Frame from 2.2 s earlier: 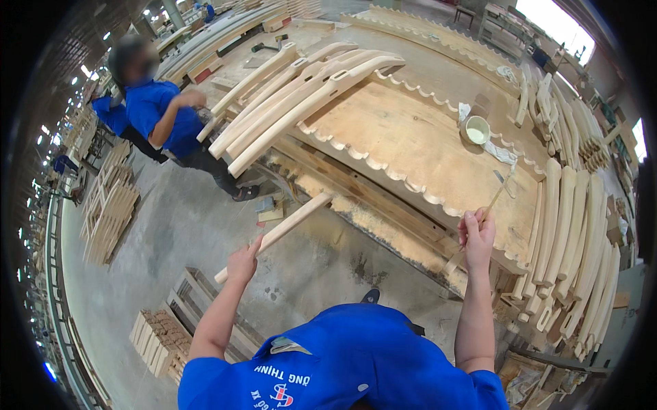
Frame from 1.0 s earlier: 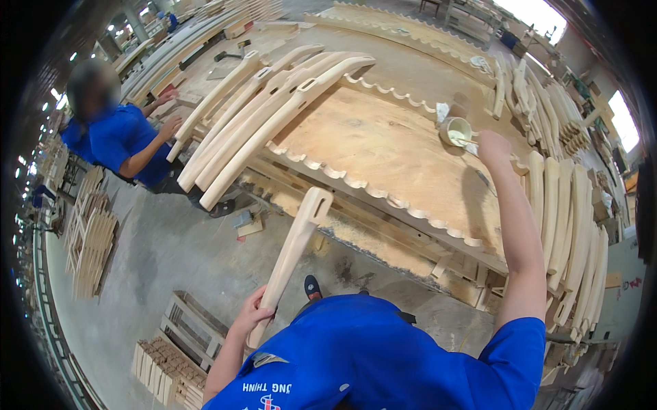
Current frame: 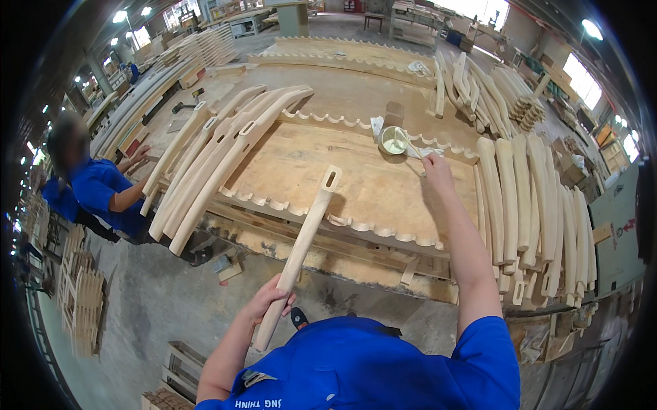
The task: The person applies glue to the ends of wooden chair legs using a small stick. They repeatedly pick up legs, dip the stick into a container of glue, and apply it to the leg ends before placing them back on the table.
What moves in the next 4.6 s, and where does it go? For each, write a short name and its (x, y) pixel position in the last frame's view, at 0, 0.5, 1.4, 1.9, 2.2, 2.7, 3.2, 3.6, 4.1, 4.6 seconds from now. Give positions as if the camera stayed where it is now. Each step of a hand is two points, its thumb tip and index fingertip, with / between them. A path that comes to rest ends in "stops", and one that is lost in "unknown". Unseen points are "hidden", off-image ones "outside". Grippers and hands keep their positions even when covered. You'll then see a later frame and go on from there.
thin wooden glue stick: (417, 153) (411, 155) (360, 173) (355, 177) (357, 180) (359, 175) (353, 174) (353, 171) (357, 177) (352, 171)
left hand: (286, 292)/(295, 279) (295, 284)/(300, 282) stops
right hand: (423, 159)/(424, 161) (415, 161)/(415, 166) (377, 179)/(382, 183) (371, 182)/(377, 185) (371, 186)/(377, 189) (376, 183)/(381, 187) (369, 181)/(375, 184) (369, 178)/(376, 183) (371, 185)/(376, 188) (370, 178)/(377, 183)

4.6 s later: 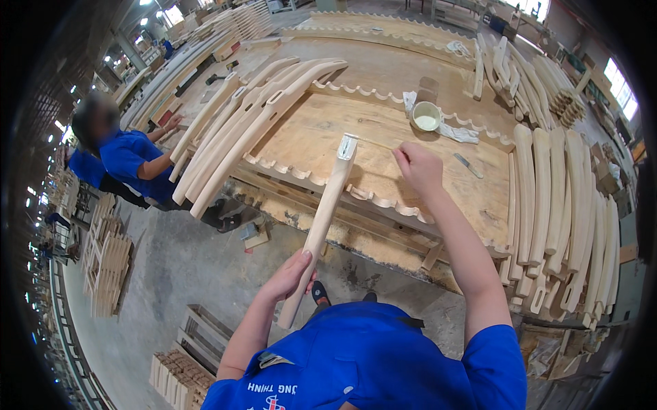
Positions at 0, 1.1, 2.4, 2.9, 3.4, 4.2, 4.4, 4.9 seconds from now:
long curved wooden chair leg with slot: (320, 225) (307, 217) (254, 129) stops
thin wooden glue stick: (378, 145) (435, 141) (443, 155) stops
bundle of three tenoned wooden pieces: hidden hidden (598, 250) (598, 250) (582, 246) (578, 263) (568, 298) (516, 354)
left hand: (308, 251)/(317, 259) (304, 263)/(299, 241) (217, 116)/(217, 110) (366, 188)/(374, 172) (603, 286)/(588, 255) (580, 322)/(580, 279) (572, 332)/(574, 303) (509, 378)/(514, 375)
right hand: (396, 153)/(403, 159) (444, 153)/(443, 150) (557, 336)/(557, 334) (604, 314)/(596, 306) (585, 313)/(585, 316) (586, 313)/(577, 316) (566, 351)/(562, 338) (501, 387)/(509, 387)

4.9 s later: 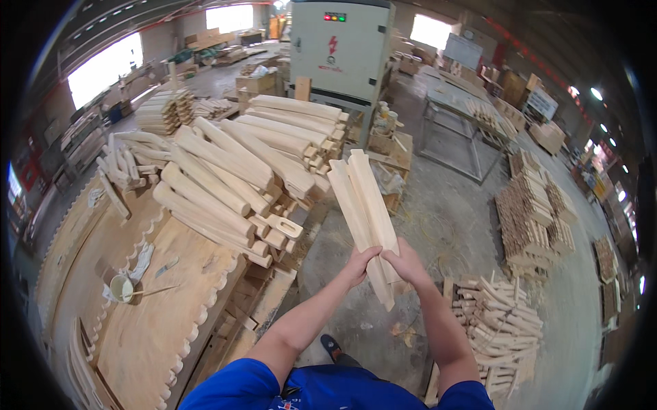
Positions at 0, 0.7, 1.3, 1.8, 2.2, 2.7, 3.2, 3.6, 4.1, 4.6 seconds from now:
thin wooden glue stick: (152, 292) (152, 292) (152, 292) (152, 292) (152, 292) (152, 292) (152, 292) (146, 288) (128, 270) (145, 271)
bundle of three tenoned wooden pieces: (366, 223) (402, 245) (382, 272) (362, 280) (278, 306) outside hidden hidden hidden hidden
left hand: (376, 244)/(378, 235) (403, 230)/(418, 238) (390, 260)/(382, 262) (360, 290)/(347, 279) (297, 393)/(257, 352) unknown
right hand: (384, 253)/(389, 239) (427, 273)/(433, 253) (402, 283)/(413, 259) (376, 313)/(373, 291) (357, 335)/(335, 334) outside (152, 398)/(148, 393) (158, 287)/(154, 277) (126, 256)/(127, 255) (151, 268)/(154, 266)

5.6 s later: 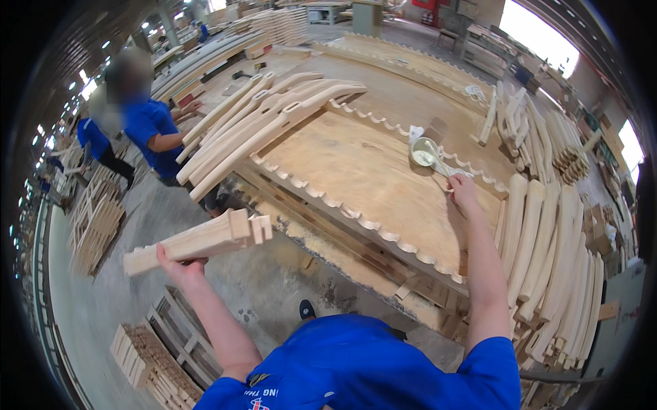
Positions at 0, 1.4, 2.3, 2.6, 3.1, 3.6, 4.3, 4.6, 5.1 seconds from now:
thin wooden glue stick: (443, 171) (282, 233) (281, 226) (275, 230) (281, 240) (262, 265) (276, 267) (271, 272) (273, 286)
bundle of three tenoned wooden pieces: (195, 242) (188, 249) (182, 252) (182, 255) (154, 281) (144, 307) (148, 292) stops
left hand: (159, 240)/(173, 236) (149, 248)/(161, 250) (143, 252)/(154, 250) (142, 256)/(154, 252) (134, 306)/(119, 252) (100, 334)/(85, 292) (128, 343)/(92, 270) (126, 338)/(93, 265) (128, 344)/(92, 267)
right hand: (451, 179)/(452, 181) (306, 222)/(318, 221) (302, 221)/(312, 220) (295, 227)/(305, 226) (308, 235)/(318, 236) (292, 258)/(302, 263) (302, 262)/(309, 264) (293, 269)/(300, 269) (304, 277)/(309, 284)

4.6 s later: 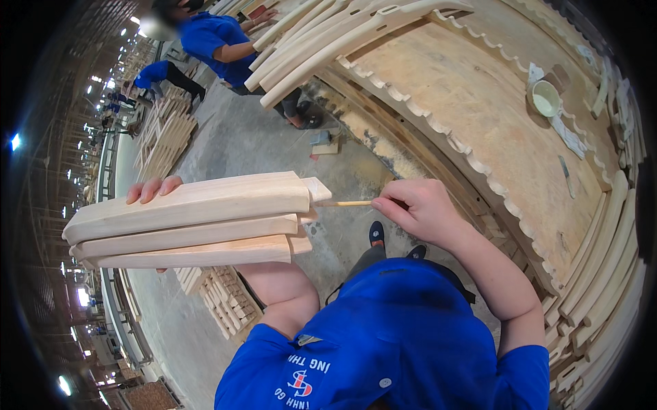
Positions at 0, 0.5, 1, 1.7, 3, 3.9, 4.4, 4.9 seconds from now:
thin wooden glue stick: (349, 204) (349, 222) (342, 225) (343, 219) (556, 130) (552, 128) (387, 75) (363, 102)
bundle of three tenoned wooden pieces: (193, 221) (190, 224) (193, 227) (180, 225) (213, 128) (217, 134) (214, 144) (209, 168)
left hand: (163, 281)/(127, 203) (163, 290)/(124, 208) (163, 292)/(120, 218) (156, 292)/(126, 201) (198, 158)/(185, 132) (210, 164)/(204, 138) (215, 166)/(223, 153) (208, 185)/(224, 170)
right hand: (377, 205)/(386, 205) (389, 219)/(393, 227) (373, 228)/(384, 229) (395, 230)/(396, 231) (563, 146)/(563, 148) (558, 135)/(555, 139) (446, 72)/(461, 85) (417, 91)/(439, 92)

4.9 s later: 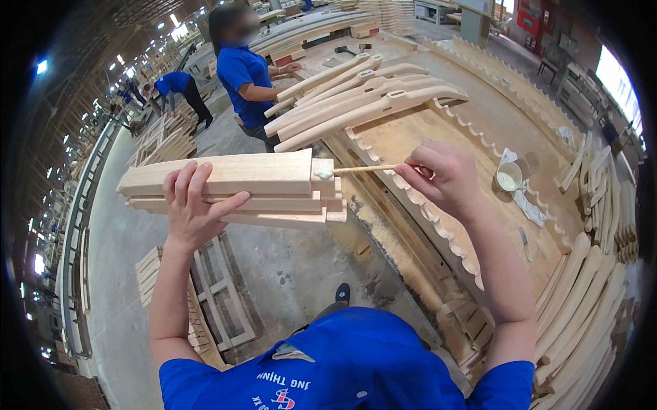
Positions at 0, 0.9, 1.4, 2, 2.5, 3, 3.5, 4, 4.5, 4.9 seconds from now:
thin wooden glue stick: (364, 169) (378, 193) (375, 210) (366, 217) (368, 238) (362, 232) (363, 239) (335, 243) (281, 246) (264, 256)
bundle of three tenoned wooden pieces: (231, 188) (231, 187) (242, 195) (287, 285) (279, 292) (277, 287) (268, 284) (258, 287) (222, 293) (213, 290)
left hand: (222, 203)/(247, 193) (216, 207)/(238, 193) (230, 225)/(248, 191) (262, 314)/(284, 282) (251, 315)/(278, 291) (245, 306)/(275, 291) (240, 303)/(266, 289) (227, 305)/(256, 292) (190, 304)/(222, 293) (185, 296)/(217, 292)
right hand: (403, 167)/(418, 169) (411, 191)/(425, 194) (408, 203)/(420, 203) (396, 206)/(410, 204) (395, 223)/(409, 217) (383, 225)/(396, 220) (392, 229)/(404, 228) (354, 243)/(362, 242) (302, 242)/(306, 236) (287, 251)/(289, 244)

